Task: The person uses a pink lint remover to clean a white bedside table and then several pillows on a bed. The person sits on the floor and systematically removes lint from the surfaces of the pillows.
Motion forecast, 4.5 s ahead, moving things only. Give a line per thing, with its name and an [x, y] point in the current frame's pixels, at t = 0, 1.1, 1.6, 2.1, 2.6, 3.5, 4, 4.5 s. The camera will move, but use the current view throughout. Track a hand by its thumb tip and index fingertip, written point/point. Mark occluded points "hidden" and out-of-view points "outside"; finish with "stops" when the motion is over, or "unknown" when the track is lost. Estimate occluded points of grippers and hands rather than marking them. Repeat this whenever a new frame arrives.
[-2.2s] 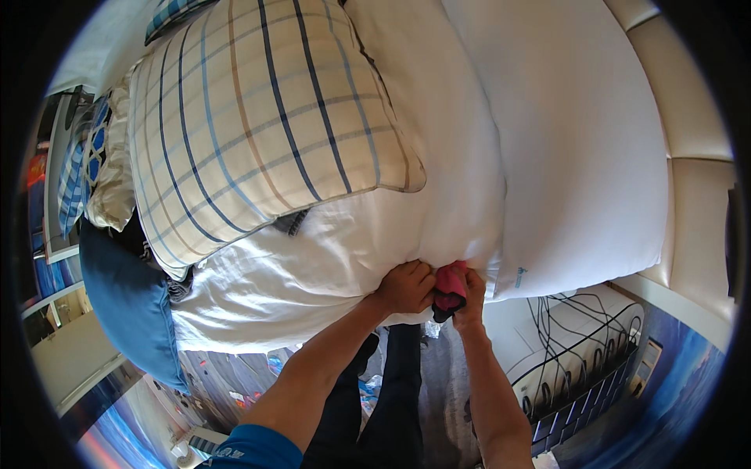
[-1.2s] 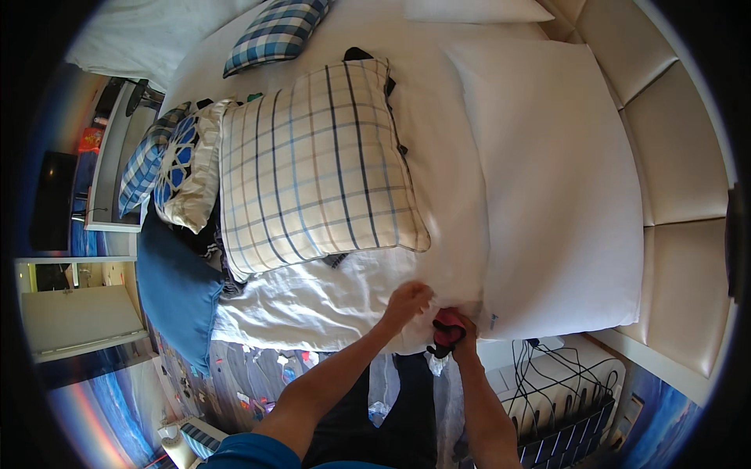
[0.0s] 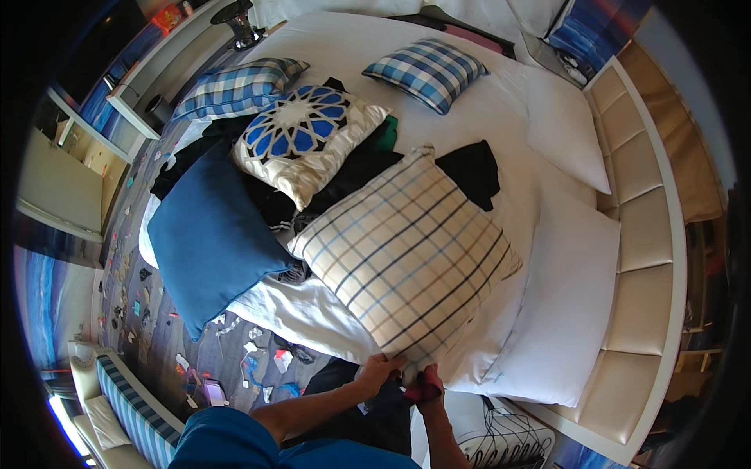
pink and black lint remover: [424, 383] [409, 405] [390, 367] [389, 290] [381, 241] [333, 294] [300, 284] [308, 291]
large cream plaid pillow: [405, 258] [417, 272] [418, 247] [386, 229] [392, 231] [379, 238] stops
left hand: [409, 356]/[408, 360] [405, 361]/[406, 366] [387, 335]/[374, 330] [356, 277]/[350, 280] [345, 281]/[341, 287] [339, 302]/[325, 309] [351, 291]/[336, 300] [350, 294]/[334, 304]
right hand: [435, 363]/[424, 361] [411, 399]/[410, 381] [385, 335]/[375, 334] [384, 263]/[395, 270] [365, 233]/[382, 225] [320, 290]/[322, 275] [300, 281]/[293, 276] [304, 290]/[302, 290]

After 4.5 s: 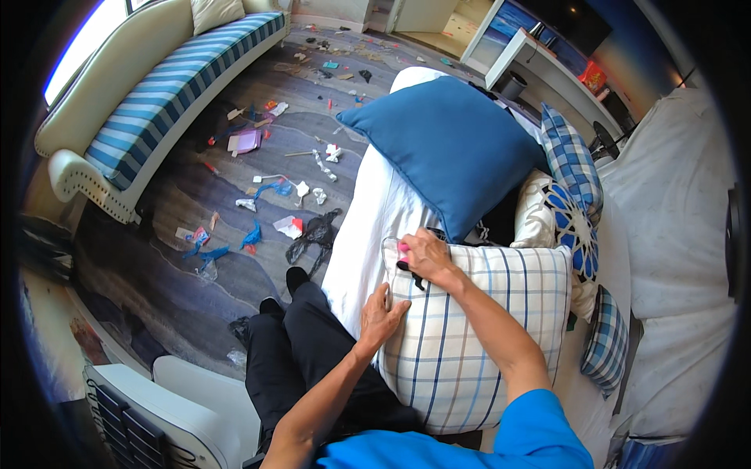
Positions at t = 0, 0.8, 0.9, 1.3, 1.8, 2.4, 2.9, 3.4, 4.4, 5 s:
pink and black lint remover: [405, 253] [491, 250] [523, 244] [445, 261] [546, 251] [566, 275] [477, 290] [476, 283] [448, 244] [411, 268]
left hand: [406, 303]/[385, 285] [456, 336]/[454, 305] [457, 335]/[455, 305] [453, 334]/[452, 305] [453, 332]/[450, 302] [449, 334]/[447, 303] [448, 331]/[448, 301] [448, 330]/[446, 300] [436, 335]/[430, 312] [418, 331]/[389, 321]
right hand: [406, 249]/[405, 246] [492, 246]/[491, 245] [522, 241]/[521, 240] [446, 259]/[441, 254] [540, 246]/[542, 242] [562, 270]/[564, 268] [489, 293]/[481, 277] [472, 286]/[480, 273] [445, 236]/[451, 236] [409, 260]/[414, 257]

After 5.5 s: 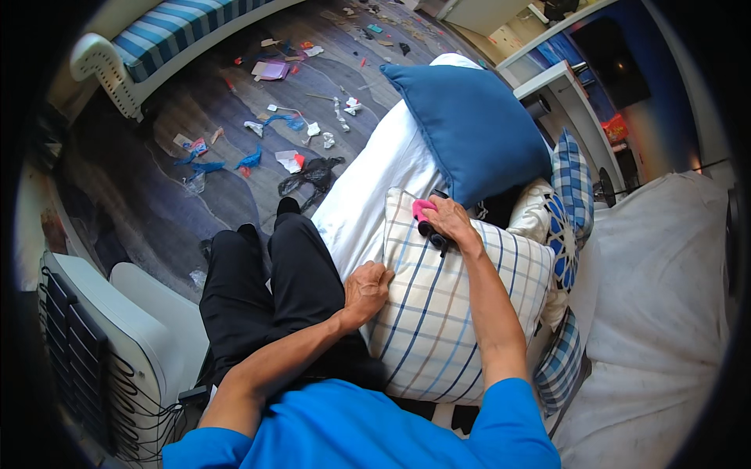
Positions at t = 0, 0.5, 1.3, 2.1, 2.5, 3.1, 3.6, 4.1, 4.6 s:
pink and black lint remover: [425, 217] [509, 245] [562, 242] [470, 283] [497, 254] [482, 293] [415, 289] [417, 302] [399, 290]
large cream plaid pillow: [458, 300] [481, 322] [507, 318] [507, 314] [507, 314] [507, 314] [493, 312] stops
left hand: [390, 272]/[379, 280] [425, 303]/[409, 309] [453, 341]/[472, 305] [452, 342]/[467, 307] [453, 332]/[462, 296] [471, 319]/[493, 287] [406, 304]/[425, 283] [408, 319]/[428, 296] [393, 307]/[409, 289]
right hand: [425, 209]/[430, 208] [512, 234]/[514, 235] [560, 237]/[562, 235] [491, 274]/[492, 269] [498, 258]/[500, 252] [507, 295]/[517, 274] [511, 270]/[514, 265] [515, 257]/[515, 256] [514, 254]/[512, 255]

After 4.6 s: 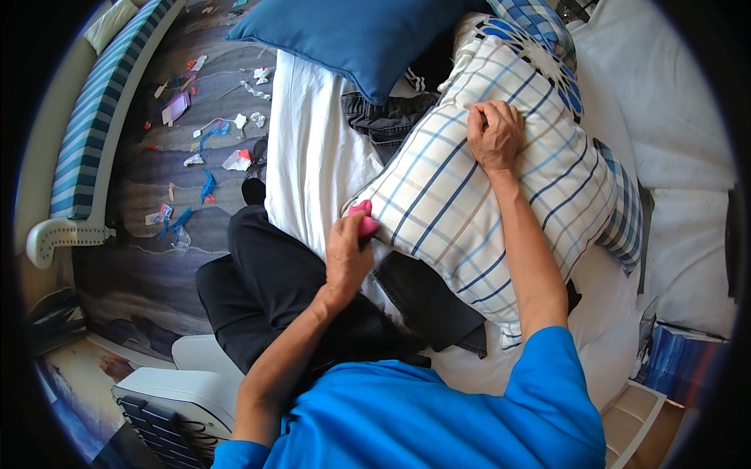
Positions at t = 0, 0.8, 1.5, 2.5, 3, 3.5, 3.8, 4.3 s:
pink and black lint remover: [363, 220] [334, 199] [352, 104] [329, 147] [330, 177] [358, 210] [396, 142] [414, 181]
large cream plaid pillow: [487, 188] [461, 149] [438, 139] [435, 140] [428, 142] [434, 146] [438, 143] [434, 139]
left hand: [370, 240]/[370, 214] [348, 208]/[341, 190] [362, 126]/[346, 90] [335, 161]/[332, 127] [334, 198]/[335, 160] [368, 225]/[356, 194] [383, 164]/[387, 120] [420, 211]/[425, 166]
right hand: [472, 107]/[472, 109] [466, 8]/[472, 21] [444, 47]/[445, 44] [420, 61]/[421, 53] [420, 58]/[420, 52] [422, 57]/[423, 50] stops

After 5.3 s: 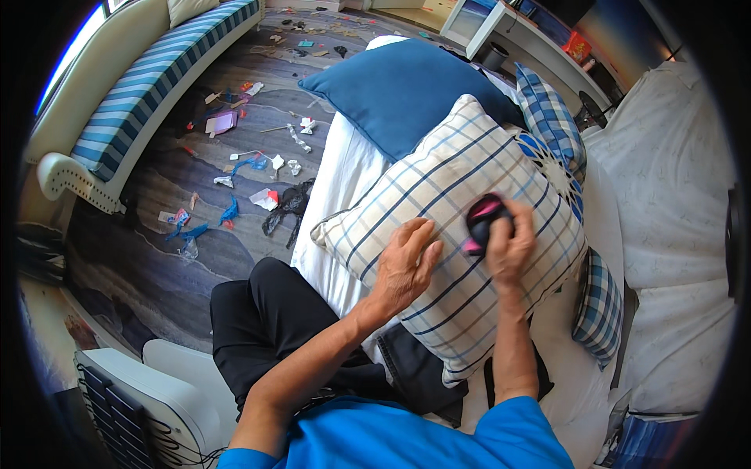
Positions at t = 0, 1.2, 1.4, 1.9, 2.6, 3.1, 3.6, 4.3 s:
pink and black lint remover: [485, 222] [351, 273] [384, 302] [441, 245] [464, 195] [352, 232] [345, 266] [351, 261]
large cream plaid pillow: [460, 232] [460, 232] [460, 232] [458, 236] [434, 240] [423, 233] stops
left hand: [433, 246]/[428, 229] [347, 280]/[351, 264] [357, 283]/[360, 275] [404, 284]/[404, 298] [363, 225]/[361, 244] [372, 291]/[358, 269] [392, 329]/[390, 302] [391, 341]/[392, 319]
right hand: [503, 217]/[502, 201] [355, 282]/[352, 278] [388, 307]/[383, 305] [480, 244]/[472, 229] [470, 213]/[469, 198] [357, 243]/[346, 234] [354, 283]/[343, 279] [365, 272]/[361, 265]

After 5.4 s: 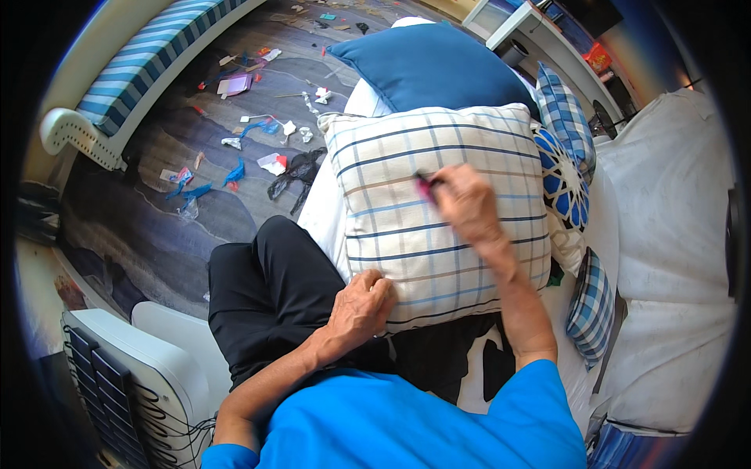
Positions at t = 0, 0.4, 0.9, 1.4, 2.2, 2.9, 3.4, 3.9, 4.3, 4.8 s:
pink and black lint remover: [427, 188] [377, 257] [457, 237] [508, 296] [395, 324] hidden hidden [430, 240] [414, 282] [429, 251]
left hand: [387, 301]/[389, 285] [372, 279]/[376, 259] [378, 279]/[367, 257] [375, 280]/[360, 254] [365, 289]/[356, 277] [337, 266]/[336, 263] [343, 279]/[337, 265] [370, 269]/[346, 246] [370, 251]/[352, 250] [373, 210]/[371, 197]
right hand: [439, 187]/[437, 181] [395, 259]/[393, 248] [454, 253]/[459, 246] [506, 287]/[513, 287] [398, 327]/[406, 324] [352, 293]/[349, 284] [354, 284]/[354, 281] [430, 234]/[427, 225] [413, 274]/[418, 262] [433, 240]/[444, 233]

